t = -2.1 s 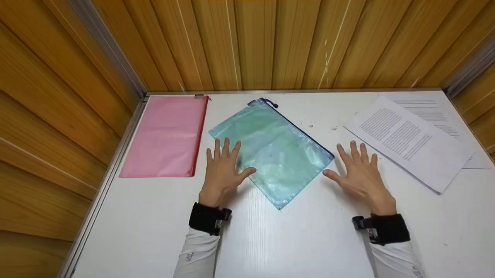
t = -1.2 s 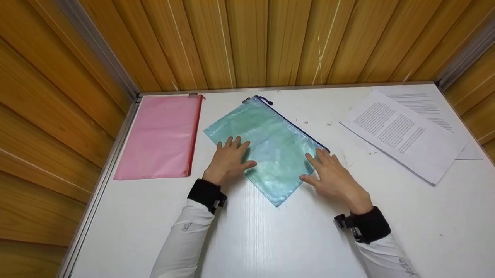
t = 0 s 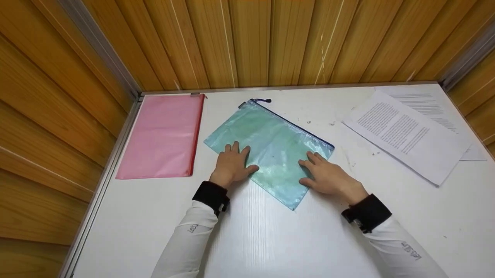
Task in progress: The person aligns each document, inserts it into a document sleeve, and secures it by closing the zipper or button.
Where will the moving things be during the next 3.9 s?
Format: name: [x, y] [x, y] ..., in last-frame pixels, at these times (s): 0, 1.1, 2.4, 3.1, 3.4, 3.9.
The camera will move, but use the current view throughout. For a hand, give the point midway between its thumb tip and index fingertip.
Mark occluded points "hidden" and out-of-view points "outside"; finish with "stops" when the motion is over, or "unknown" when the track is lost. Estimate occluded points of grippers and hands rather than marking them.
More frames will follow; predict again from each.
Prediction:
green translucent zipper document sleeve: [271, 152] [278, 162] [285, 166] [284, 171] stops
left hand: [257, 159] [262, 178] [259, 182] [251, 177] [236, 162] [237, 154]
right hand: [305, 173] [318, 172] [329, 181] [330, 177] [335, 160] [335, 151]

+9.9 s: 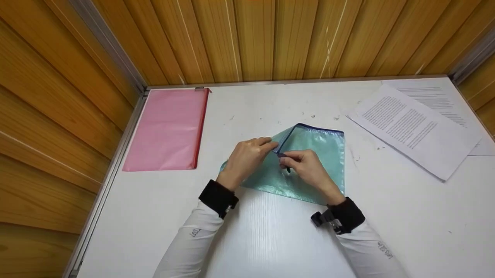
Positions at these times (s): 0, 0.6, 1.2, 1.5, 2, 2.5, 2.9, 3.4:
green translucent zipper document sleeve: [296, 165] [296, 165] [294, 168] [293, 177] [293, 183] [282, 176] [276, 175] [278, 177]
left hand: [277, 149] [275, 148] [274, 149] [268, 147] [262, 146] [241, 140] [232, 138] [235, 138]
right hand: [284, 162] [290, 156] [301, 147] [312, 144] [319, 145] [345, 145] [357, 147] [357, 147]

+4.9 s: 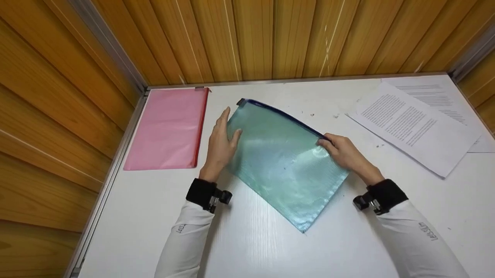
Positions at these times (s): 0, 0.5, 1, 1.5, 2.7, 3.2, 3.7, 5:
green translucent zipper document sleeve: [283, 161] [285, 128] [286, 119] [281, 126] [272, 143] [273, 144] [271, 143] [268, 143]
left hand: [239, 121] [247, 136] [262, 143] [257, 149] [241, 156] [254, 156] [273, 175] [270, 177]
right hand: [323, 147] [332, 138] [330, 140] [322, 146] [315, 158] [311, 161] [305, 176] [383, 146]

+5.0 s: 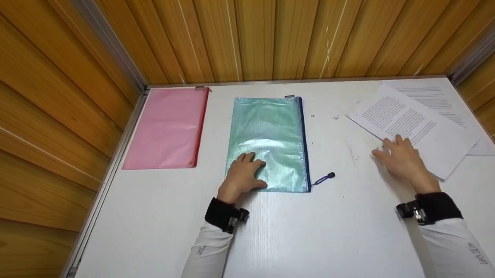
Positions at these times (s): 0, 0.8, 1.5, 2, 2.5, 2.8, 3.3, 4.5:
white printed paper document: [411, 129] [402, 134] [387, 138] [378, 141] [366, 143] [362, 145] [361, 145] hidden
right hand: [383, 148] [367, 157] [378, 153] [372, 159] [358, 163] [352, 165] [372, 158] unknown

